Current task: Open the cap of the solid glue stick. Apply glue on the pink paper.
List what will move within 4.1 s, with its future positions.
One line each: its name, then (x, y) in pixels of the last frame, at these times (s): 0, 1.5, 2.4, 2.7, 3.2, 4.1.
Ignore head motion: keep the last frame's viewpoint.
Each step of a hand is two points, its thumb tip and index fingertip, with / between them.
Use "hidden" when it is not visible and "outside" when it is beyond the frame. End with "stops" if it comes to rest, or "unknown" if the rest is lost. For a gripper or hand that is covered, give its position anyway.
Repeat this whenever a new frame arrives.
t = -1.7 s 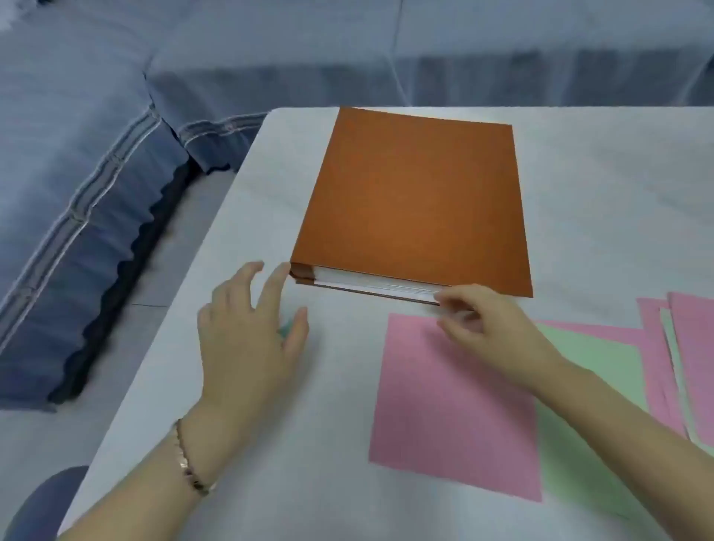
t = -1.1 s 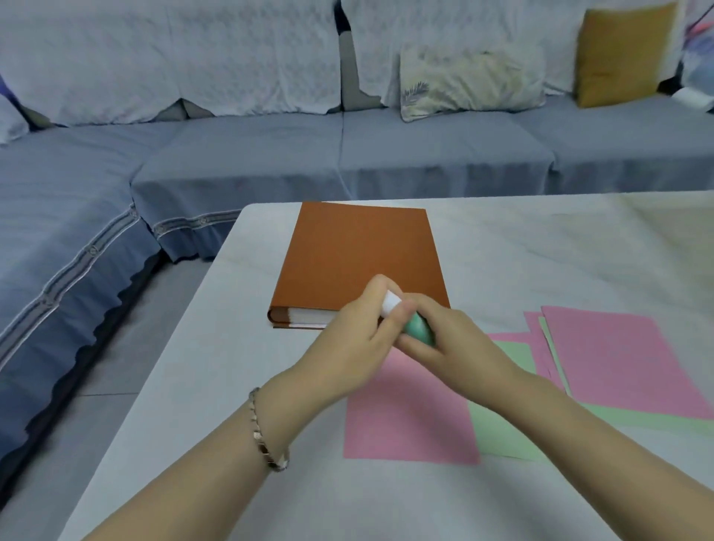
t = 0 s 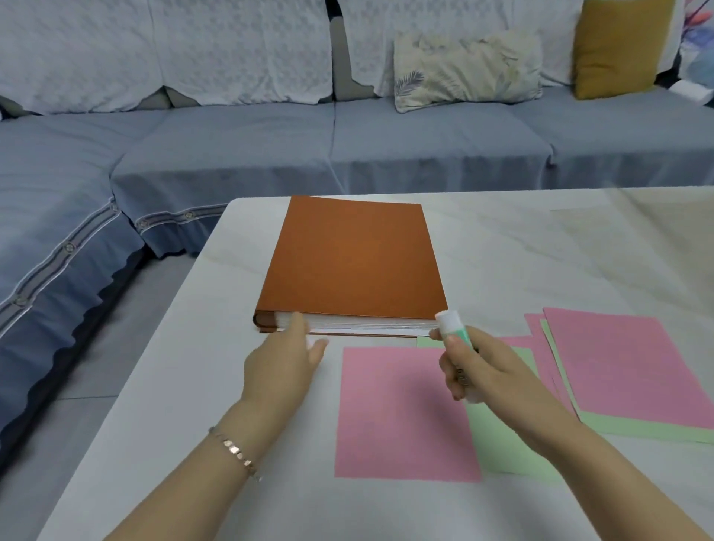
green and white glue stick: (461, 348) (436, 353) (445, 355) (445, 355) (442, 356) (468, 389)
left hand: (319, 323)/(304, 329) (406, 345)/(431, 381) (417, 366)/(408, 356) (414, 368)/(419, 367) (408, 370)/(412, 366) (380, 476)/(378, 437)
right hand: (438, 331)/(432, 353) (428, 356)/(431, 333) (448, 357)/(434, 342) (443, 358)/(438, 336) (435, 360)/(438, 339) (455, 379)/(448, 378)

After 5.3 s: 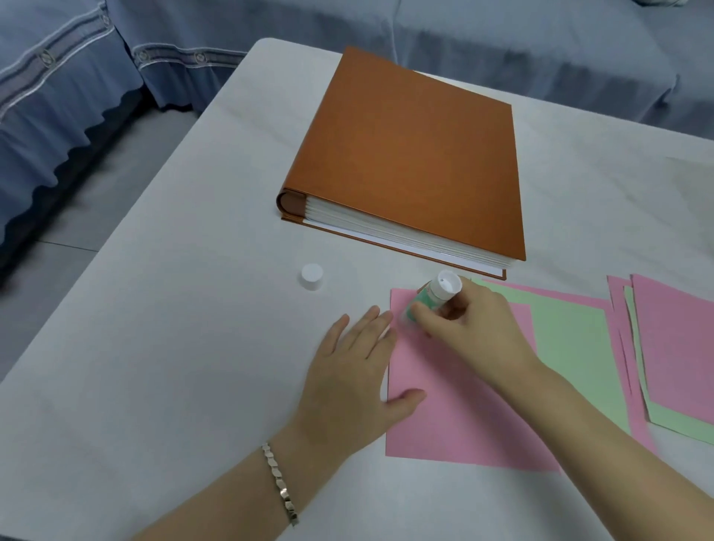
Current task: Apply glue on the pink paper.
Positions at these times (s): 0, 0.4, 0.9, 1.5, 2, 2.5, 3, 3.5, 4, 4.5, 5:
green and white glue stick: (432, 297) (473, 275) (437, 316) (432, 282) (441, 319) (461, 292) (453, 291) (467, 322) (487, 337) (479, 291) (490, 317)
left hand: (418, 383)/(389, 332) (417, 380)/(392, 335) (423, 405)/(417, 372) (423, 409)/(420, 378) (423, 411)/(419, 381) (422, 411)/(433, 380) (423, 413)/(433, 383) (424, 414)/(434, 383) (428, 416)/(433, 385) (428, 413)/(435, 383) (425, 410)/(447, 386)
right hand: (414, 307)/(421, 306) (444, 274)/(444, 274) (416, 324)/(420, 320) (413, 288)/(416, 281) (416, 319)/(424, 323) (437, 288)/(442, 298) (428, 291)/(435, 295) (436, 325)/(450, 330) (455, 339)/(467, 343) (451, 289)/(458, 290) (456, 318)/(472, 321)

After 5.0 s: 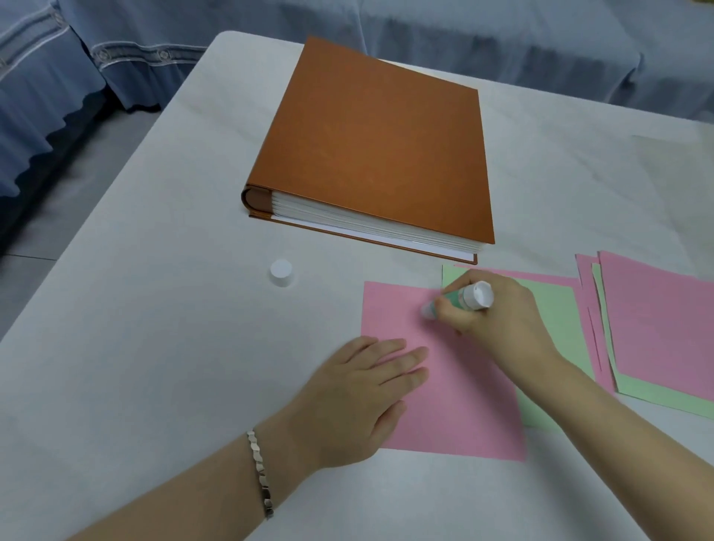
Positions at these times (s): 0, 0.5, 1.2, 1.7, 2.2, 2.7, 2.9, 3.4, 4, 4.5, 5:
green and white glue stick: (459, 301) (481, 332) (491, 331) (529, 287) (546, 338) (539, 364) (564, 345) (491, 329) (472, 383) (472, 344) (483, 324)
pink paper sheet: (438, 368) (438, 368) (438, 368) (429, 363) (408, 357) (408, 362) (421, 373) (416, 362) stops
light green paper sheet: (547, 335) (547, 335) (547, 335) (535, 371) (517, 397) (526, 357) (552, 354) (570, 364) stops
pink paper sheet: (544, 279) (544, 279) (544, 279) (544, 279) (544, 279) (554, 290) (556, 271) (562, 279) stops
left hand: (400, 397)/(422, 372) (414, 399)/(428, 375) (425, 402)/(429, 379) (388, 387)/(433, 366) (418, 387)/(407, 344) (407, 377)/(370, 324) (401, 393)/(384, 329) (419, 365)/(384, 312) (428, 381)/(393, 316) (428, 401)/(407, 297) (429, 380)/(393, 313)
right hand: (427, 305)/(442, 306) (443, 337)/(461, 338) (455, 335)/(470, 336) (498, 273)/(506, 274) (528, 336)/(527, 324) (513, 392)/(506, 359) (544, 377)/(532, 347) (472, 323)/(469, 328) (443, 386)/(454, 393) (447, 347)/(453, 357) (458, 326)/(461, 337)

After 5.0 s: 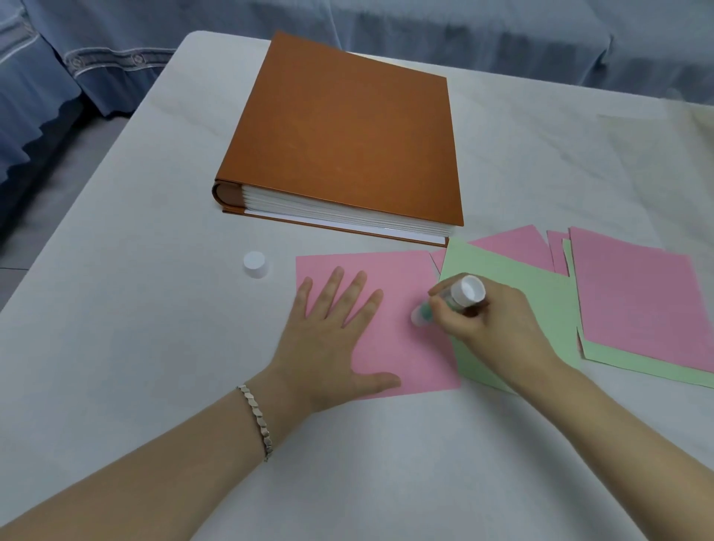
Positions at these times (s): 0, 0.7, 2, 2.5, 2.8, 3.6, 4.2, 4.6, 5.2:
green and white glue stick: (448, 301) (463, 319) (418, 301) (423, 277) (407, 289) (394, 277) (486, 294) (502, 313) (508, 315)
pink paper sheet: (373, 323) (373, 323) (373, 323) (373, 323) (373, 323) (373, 323) (361, 368) (339, 338) (357, 360)
left hand: (402, 359)/(370, 299) (400, 377)/(381, 279) (387, 357)/(358, 297) (377, 345)/(351, 295) (380, 355)/(350, 297) (362, 344)/(339, 298) (335, 326)/(349, 311) (382, 317)/(349, 268) (419, 367)/(394, 295)
right hand: (427, 305)/(428, 315) (440, 324)/(442, 334) (396, 305)/(401, 308) (404, 274)/(404, 278) (383, 295)/(387, 294) (373, 282)/(375, 283) (463, 290)/(461, 287) (478, 315)/(473, 308) (481, 310)/(481, 306)

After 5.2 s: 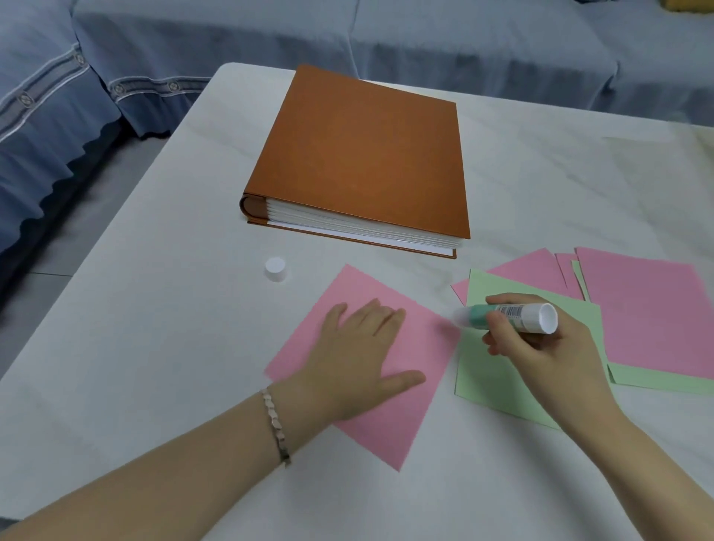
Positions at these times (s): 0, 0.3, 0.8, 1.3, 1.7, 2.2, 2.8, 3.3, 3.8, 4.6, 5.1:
green and white glue stick: (508, 318) (510, 326) (422, 344) (451, 322) (504, 305) (423, 318) (446, 315) (417, 341) (480, 327) (491, 335) (423, 356)
pink paper sheet: (367, 358) (366, 339) (363, 339) (366, 340) (374, 320) (373, 313) (373, 312) (373, 312) (371, 311) (370, 313) (371, 318)
left hand: (425, 368)/(403, 301) (408, 339)/(402, 261) (365, 395)/(344, 287) (366, 397)/(364, 299) (382, 368)/(386, 286) (373, 376)/(390, 287) (376, 373)/(386, 285) (392, 368)/(385, 282) (388, 371)/(384, 283) (391, 377)/(382, 284) (368, 389)/(378, 289)
right hand: (482, 313)/(482, 309) (492, 319)/(488, 318) (403, 344)/(403, 353) (429, 326)/(430, 332) (491, 293)/(484, 310) (401, 321)/(411, 325) (422, 322)/(429, 320) (398, 352)/(405, 347) (453, 331)/(457, 330) (457, 342)/(466, 343) (403, 374)/(405, 366)

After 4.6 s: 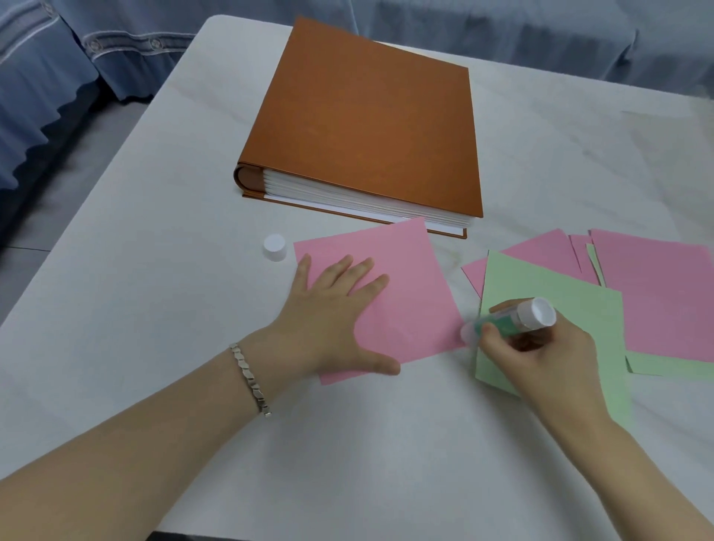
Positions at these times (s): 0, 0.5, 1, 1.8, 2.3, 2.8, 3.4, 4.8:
green and white glue stick: (509, 321) (435, 343) (502, 299) (428, 304) (503, 281) (386, 286) (462, 260) (422, 270)
pink paper sheet: (377, 296) (377, 301) (388, 326) (381, 324) stops
left hand: (399, 363)/(389, 265) (375, 375)/(384, 270) (396, 377)/(397, 275) (321, 322)/(311, 299) (319, 321)/(312, 297) (311, 316)/(305, 286) (312, 318)/(309, 286) (316, 322)/(314, 293)
right hand: (471, 328)/(482, 329) (413, 362)/(416, 353) (471, 309)/(475, 307) (407, 320)/(410, 310) (468, 287)/(475, 288) (366, 294)/(383, 296) (432, 269)/(440, 268) (401, 275)/(409, 275)

